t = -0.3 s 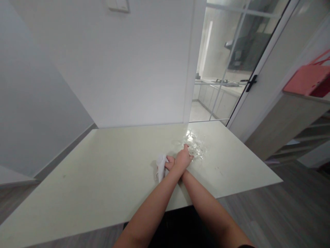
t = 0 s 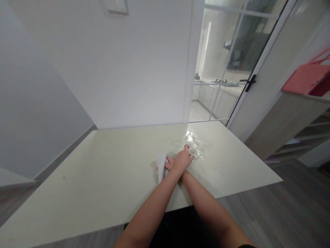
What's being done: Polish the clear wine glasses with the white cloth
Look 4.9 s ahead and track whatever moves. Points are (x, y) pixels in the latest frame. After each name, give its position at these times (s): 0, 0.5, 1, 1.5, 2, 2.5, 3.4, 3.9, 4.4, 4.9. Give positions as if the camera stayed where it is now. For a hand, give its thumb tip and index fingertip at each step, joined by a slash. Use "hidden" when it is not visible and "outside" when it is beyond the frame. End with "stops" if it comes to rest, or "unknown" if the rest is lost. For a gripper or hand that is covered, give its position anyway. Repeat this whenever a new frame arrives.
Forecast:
white cloth: hidden hidden hidden (166, 163) (161, 166) (163, 169) (162, 169) (162, 170) (158, 159) (160, 167)
clear wine glass: (190, 138) (190, 138) (190, 138) (190, 138) (190, 138) (190, 138) (190, 138) (190, 138) (190, 138) (194, 144)
left hand: (196, 156)/(193, 149) (196, 155)/(194, 150) (179, 151)/(177, 146) (164, 153)/(164, 153) (160, 150)/(157, 149) (168, 158)/(170, 152) (165, 154)/(168, 152) (164, 153)/(167, 152) (181, 148)/(182, 143) (195, 143)/(198, 140)

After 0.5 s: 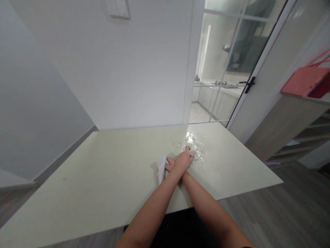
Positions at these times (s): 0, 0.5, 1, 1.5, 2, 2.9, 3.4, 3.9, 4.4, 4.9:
white cloth: hidden hidden (166, 164) (162, 167) (163, 170) (162, 170) (162, 171) (158, 161) (160, 168) (162, 175)
clear wine glass: (188, 149) (187, 149) (187, 149) (187, 149) (187, 149) (187, 149) (187, 149) (187, 149) (190, 150) (181, 152)
clear wine glass: (190, 139) (190, 139) (190, 139) (190, 139) (190, 139) (190, 139) (190, 139) (190, 139) (194, 145) (187, 150)
left hand: (196, 156)/(194, 151) (180, 152)/(177, 147) (164, 154)/(164, 154) (160, 151)/(158, 151) (168, 159)/(170, 153) (166, 155)/(169, 153) (164, 154)/(167, 153) (181, 149)/(182, 145) (195, 144)/(198, 142) (185, 146)/(186, 143)

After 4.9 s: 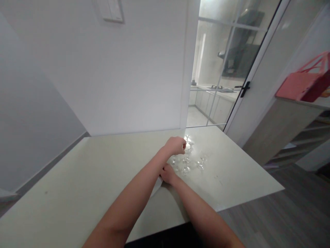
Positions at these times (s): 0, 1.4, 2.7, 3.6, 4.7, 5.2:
white cloth: (157, 185) (152, 188) (150, 171) (151, 189) (153, 189) (153, 187)
clear wine glass: (178, 158) (111, 160) (107, 163) stops
clear wine glass: (185, 156) (119, 157) (116, 158) stops
clear wine glass: (189, 143) (189, 143) (188, 145) (155, 154) (109, 176) (112, 174)
clear wine glass: (201, 161) (201, 161) (189, 156) (148, 161) (101, 193) (103, 190)
left hand: (182, 152)/(183, 149) (114, 154)/(109, 149) (195, 145)/(190, 138) (150, 152)/(150, 149) (105, 173)/(98, 171) (110, 175)/(101, 170)
right hand: (157, 168)/(156, 169) (153, 177)/(156, 180) (154, 183)/(151, 172) (153, 178)/(155, 179) stops

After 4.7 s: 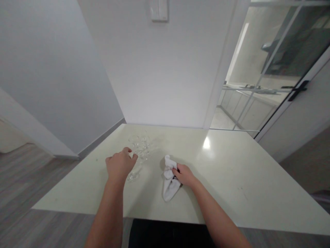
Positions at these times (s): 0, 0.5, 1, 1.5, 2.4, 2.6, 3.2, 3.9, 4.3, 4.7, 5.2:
white cloth: (170, 179) (171, 178) (171, 179) (171, 179) (170, 179) (171, 179) (171, 179) (171, 178) (172, 179) (173, 178) (188, 151)
clear wine glass: (131, 170) (133, 168) hidden hidden hidden hidden hidden (126, 166) (128, 165) (152, 164) (180, 157)
left hand: (136, 155)/(131, 152) (139, 158)/(133, 152) (139, 158)/(132, 151) (138, 154)/(130, 149) (150, 156)/(149, 151) (147, 156)/(147, 153) (145, 161)/(139, 152) (134, 168)/(113, 165) (136, 167)/(126, 165) (159, 165)/(153, 159) (187, 166)/(185, 159)
right hand: (173, 170)/(174, 172) (173, 169)/(174, 172) (174, 169)/(175, 172) (173, 170)/(174, 172) (173, 169)/(174, 172) (173, 169)/(174, 172) (173, 169)/(174, 172) (173, 169)/(175, 172) (173, 169)/(174, 172) (181, 159)/(178, 168) (192, 154)/(184, 153)

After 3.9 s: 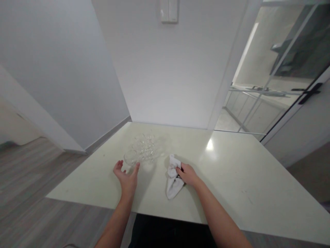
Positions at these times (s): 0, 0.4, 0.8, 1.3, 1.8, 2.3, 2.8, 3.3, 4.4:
white cloth: (174, 177) (175, 177) (177, 176) (192, 151) (191, 157) (193, 157) (193, 164) (190, 164) (189, 171)
clear wine glass: (131, 163) (133, 162) (156, 161) (184, 157) (180, 160) (185, 158) (186, 160) (180, 159) (185, 163)
left hand: (139, 165)/(120, 161) (140, 164)/(132, 162) (163, 163)/(158, 157) (191, 166)/(189, 158) (188, 161)/(186, 162) (191, 163)/(187, 156) (190, 167)/(189, 153) (174, 148)/(176, 156) (177, 157)/(177, 162)
right hand: (177, 168)/(178, 171) (177, 168)/(177, 171) (184, 159)/(181, 167) (196, 154)/(188, 153) (194, 155)/(188, 155) (201, 153)/(186, 152) (196, 155)/(195, 153) (186, 160)/(192, 155) (190, 156)/(187, 158)

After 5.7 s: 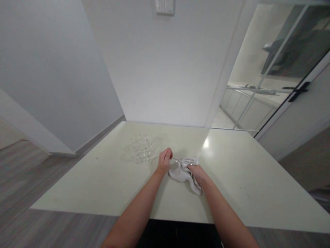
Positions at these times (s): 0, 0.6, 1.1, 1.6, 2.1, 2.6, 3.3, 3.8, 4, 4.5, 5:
white cloth: (185, 175) (185, 175) (186, 174) (184, 170) (192, 163) (189, 164) (181, 181) (182, 182) (180, 172) (185, 163) (189, 164)
clear wine glass: (185, 163) (185, 162) (184, 162) (185, 162) (188, 157) (185, 156) (180, 158) (181, 157) (180, 156) (173, 150) (184, 157)
left hand: (171, 151)/(172, 159) (170, 149)/(172, 157) (171, 149)/(173, 157) (170, 149)/(173, 156) (180, 152)/(179, 157) (183, 156)/(180, 154) (179, 155)/(183, 154) (181, 158)/(182, 153) (186, 159)/(183, 153) (171, 147)/(169, 142) (188, 163)/(183, 148)
right hand: (184, 164)/(181, 163) (184, 162)/(183, 163) (186, 160)/(184, 163) (183, 165)/(182, 163) (191, 158)/(190, 157) (181, 162)/(181, 161) (179, 165)/(176, 163) (181, 166)/(179, 164) (178, 164)/(178, 162) (189, 156)/(185, 154) (187, 156)/(185, 154)

